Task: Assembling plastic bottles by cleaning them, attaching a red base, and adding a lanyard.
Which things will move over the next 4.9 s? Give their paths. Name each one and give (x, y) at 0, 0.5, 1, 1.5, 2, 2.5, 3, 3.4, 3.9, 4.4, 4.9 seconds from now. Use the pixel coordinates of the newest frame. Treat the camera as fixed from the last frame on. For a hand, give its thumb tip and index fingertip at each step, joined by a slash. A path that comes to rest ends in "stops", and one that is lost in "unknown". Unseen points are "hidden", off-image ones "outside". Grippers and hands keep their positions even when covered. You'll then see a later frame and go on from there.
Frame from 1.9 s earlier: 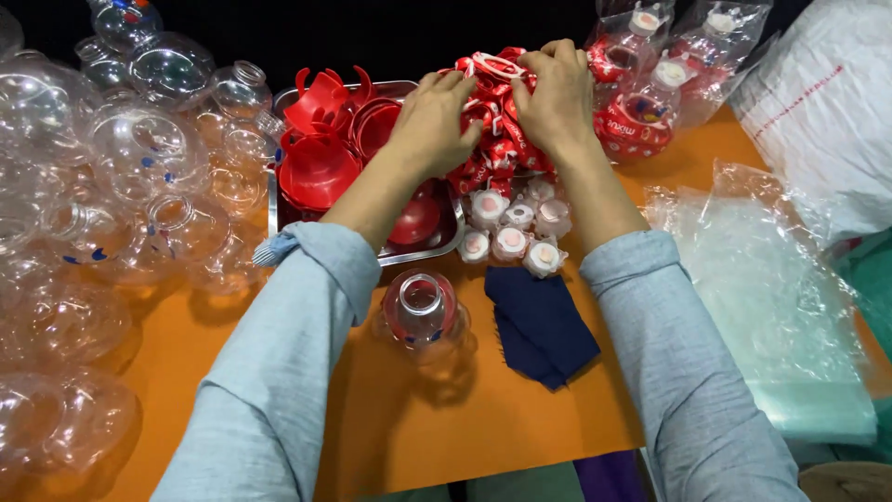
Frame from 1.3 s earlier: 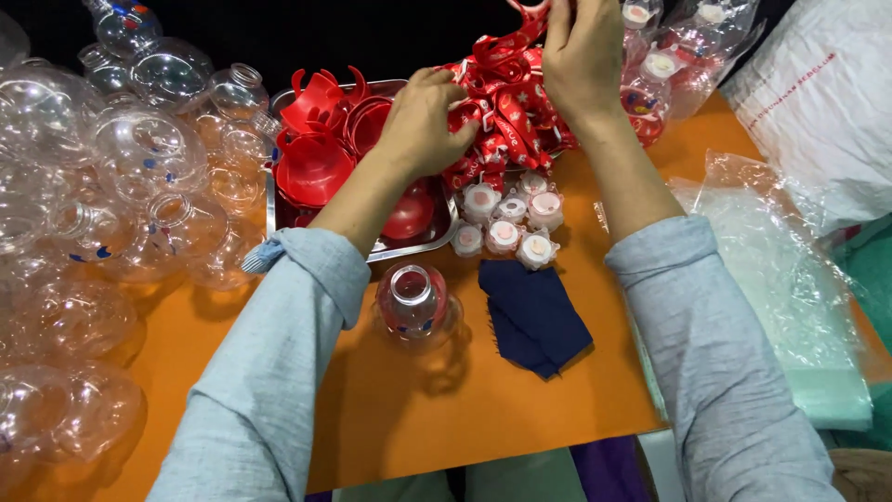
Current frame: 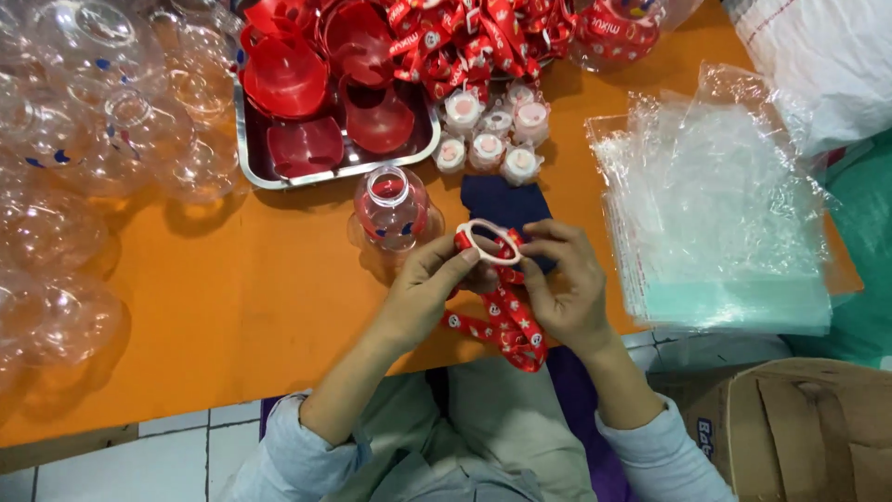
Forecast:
red printed lanyard with white ring: (507, 300) (504, 306) (481, 251) (495, 284) (444, 274) (408, 256) (417, 305) (437, 302) (431, 272) (423, 266) (420, 270)
left hand: (474, 245)/(497, 246) (452, 295)/(465, 295) (290, 302)/(304, 311) (335, 368)/(344, 327) (326, 274)/(349, 255) (210, 262)/(230, 278) (314, 296)/(336, 296) (393, 271)/(406, 272) (358, 210)/(350, 220) (347, 195)/(352, 184) (347, 195)/(343, 193)
right hand: (524, 256)/(522, 247) (513, 248)/(510, 260) (661, 165)/(646, 178) (623, 182)/(584, 202) (518, 230)/(531, 254) (549, 207)/(547, 226) (529, 227)/(516, 214) (449, 245)/(443, 260) (405, 180)/(414, 183) (378, 161)/(392, 180) (399, 174)/(411, 192)

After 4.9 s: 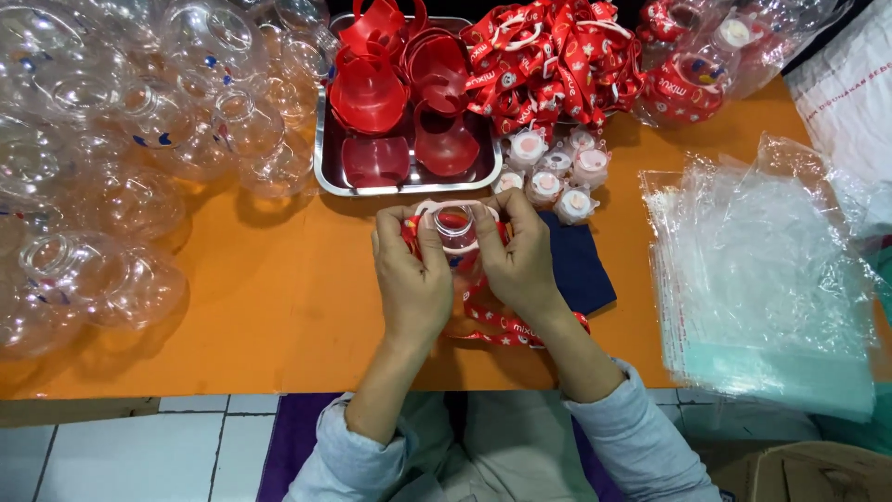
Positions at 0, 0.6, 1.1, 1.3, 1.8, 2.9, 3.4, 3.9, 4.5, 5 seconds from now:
red printed lanyard with white ring: (481, 300) (480, 311) (475, 318) (477, 317) (472, 314) (472, 317) (471, 319) (469, 324) (447, 324) (454, 331)
clear plastic bottle with red base: (454, 243) (452, 248) (438, 261) (440, 262) (436, 263) (434, 264) (435, 261) (435, 263) (433, 266) (438, 257)
left hand: (426, 219)/(420, 217) (419, 215)/(417, 221) (401, 223)/(398, 232) (409, 229)/(402, 236) (400, 224)/(395, 239) (394, 232)/(401, 248) (391, 247)/(395, 259) (393, 244)/(399, 259) (388, 252)/(396, 265) (391, 245)/(398, 259)
right hand: (476, 207)/(481, 225) (473, 209)/(480, 232) (471, 220)/(470, 245) (470, 221)/(473, 243) (465, 224)/(473, 242) (461, 242)/(457, 262) (468, 248)/(463, 262) (473, 244)/(473, 262) (431, 307)/(460, 260) (441, 281)/(461, 273)

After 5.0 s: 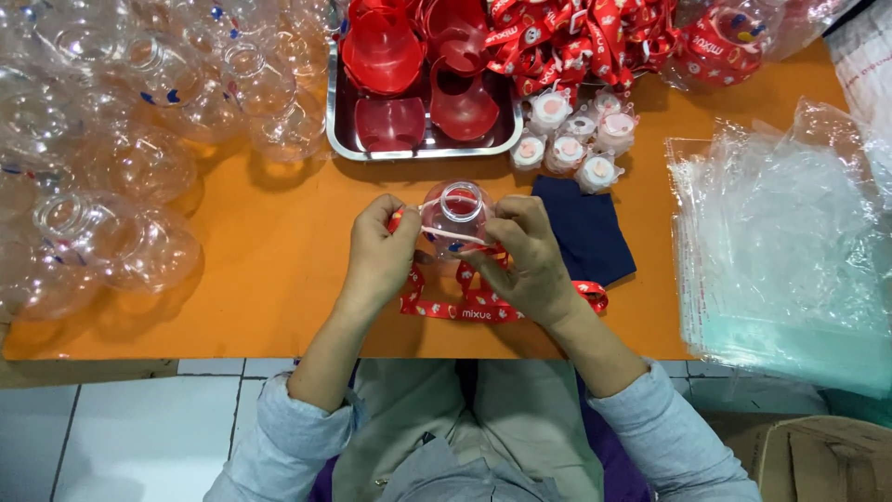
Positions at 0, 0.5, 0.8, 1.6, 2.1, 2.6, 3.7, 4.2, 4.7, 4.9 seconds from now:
red printed lanyard with white ring: (474, 297) (475, 291) (474, 293) (487, 283) (500, 283) (512, 287) (507, 293) (503, 293) (495, 293) (498, 285)
clear plastic bottle with red base: (459, 223) (455, 221) (456, 229) (474, 215) (492, 219) (496, 227) (488, 228) (498, 224) (498, 226) (483, 222)
left hand: (411, 210)/(417, 225) (412, 211)/(418, 227) (413, 208)/(421, 223) (437, 210)/(437, 223) (454, 212)/(460, 228) (474, 251)/(456, 180) (497, 281)/(464, 181) (468, 251)/(452, 239) (446, 223)/(443, 228) (442, 226)/(431, 210)
right hand: (462, 247)/(483, 239) (485, 237)/(487, 235) (480, 253)/(487, 249) (509, 235)/(511, 226) (529, 226)/(530, 215) (539, 228)/(527, 210) (551, 201)/(550, 180) (475, 264)/(493, 172) (480, 261)/(493, 176) (510, 263)/(529, 162)

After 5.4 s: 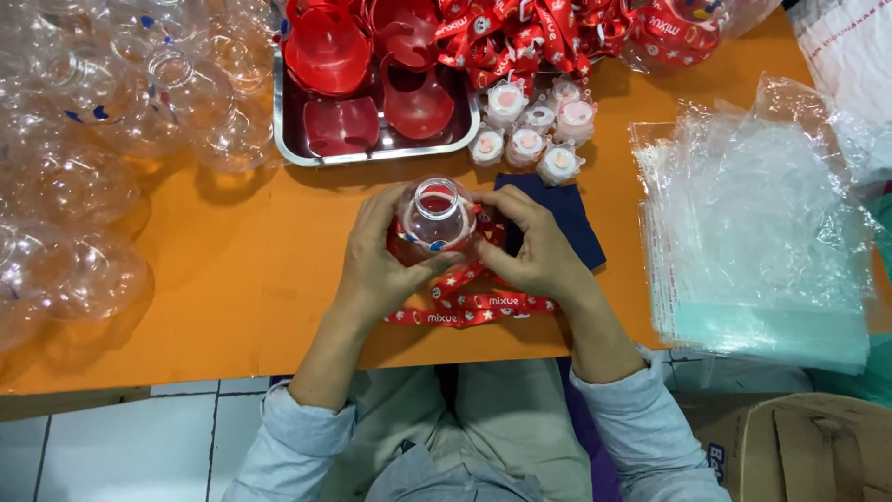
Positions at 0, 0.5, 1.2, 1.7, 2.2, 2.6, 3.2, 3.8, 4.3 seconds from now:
red printed lanyard with white ring: (463, 290) (480, 295) (461, 298) (456, 304) (456, 309) (459, 306) (457, 295) (446, 284) (450, 274)
clear plastic bottle with red base: (435, 223) (439, 223) (431, 226) (434, 221) (441, 223) (441, 218) (449, 213) (459, 198) (461, 190)
left hand: (460, 260)/(419, 190) (456, 278)/(413, 182) (453, 289)/(421, 185) (441, 277)/(401, 184) (456, 270)/(413, 193) (452, 271)/(413, 187) (451, 283)/(447, 170) (434, 235)/(417, 225) (432, 219)/(427, 231)
right hand: (473, 245)/(463, 199) (500, 201)/(491, 193) (431, 281)/(439, 188) (416, 280)/(463, 158) (406, 232)/(439, 173) (406, 281)/(469, 136) (448, 278)/(446, 199) (435, 247)/(483, 144) (434, 219)/(468, 148)

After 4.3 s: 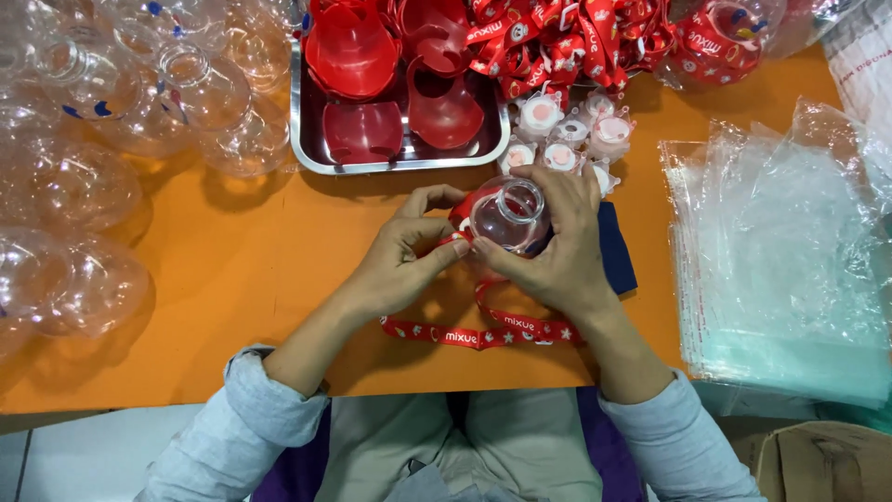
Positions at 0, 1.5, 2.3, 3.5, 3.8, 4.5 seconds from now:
red printed lanyard with white ring: (485, 307) (499, 305) (502, 301) (522, 321) (534, 319) (518, 317)
clear plastic bottle with red base: (502, 219) (470, 227) (463, 225) (468, 240) (463, 233) (478, 231)
left hand: (467, 246)/(460, 258) (490, 266)/(474, 176) (491, 275)/(463, 169) (487, 297)/(457, 203) (485, 303)/(451, 185) (490, 285)/(440, 210)
right hand: (471, 248)/(511, 174) (507, 223)/(503, 231) (512, 229)/(517, 235) (529, 241)/(513, 219) (489, 284)/(499, 210) (489, 274)/(537, 184)

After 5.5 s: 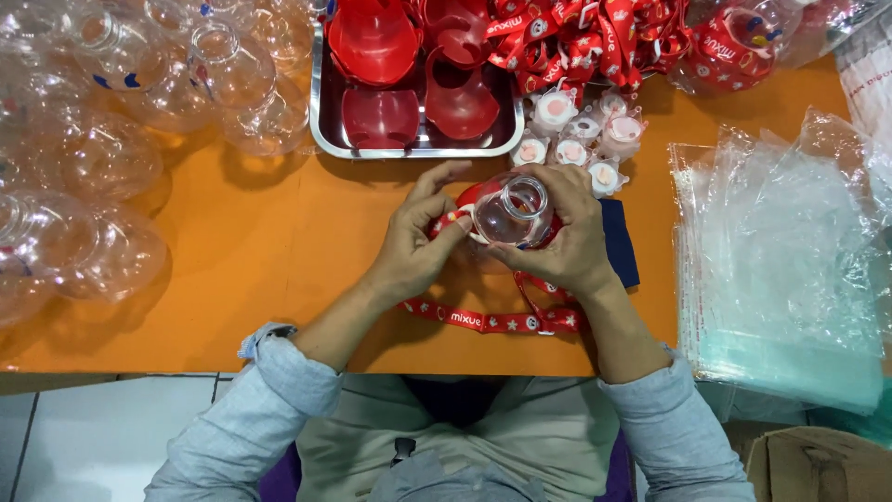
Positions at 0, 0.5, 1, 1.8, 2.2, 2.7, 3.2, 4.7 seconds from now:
red printed lanyard with white ring: (502, 310) (515, 310) (519, 309) (530, 292) (528, 294) (532, 291) (524, 288) (546, 300)
clear plastic bottle with red base: (506, 213) (498, 216) (496, 211) (473, 202) (464, 202) (464, 204) (471, 206) (489, 218)
left hand: (471, 219)/(463, 231) (492, 290)/(469, 170) (503, 276)/(488, 166) (476, 270)/(465, 154) (482, 260)/(463, 164) (475, 262)/(459, 166) (492, 261)/(459, 164) (504, 273)/(476, 176)
right hand: (483, 251)/(516, 169) (484, 272)/(525, 153) (474, 269)/(496, 181) (498, 251)/(517, 184) (548, 211)/(535, 194) (580, 208)/(567, 222) (551, 212)/(540, 217) (612, 155)/(666, 111)

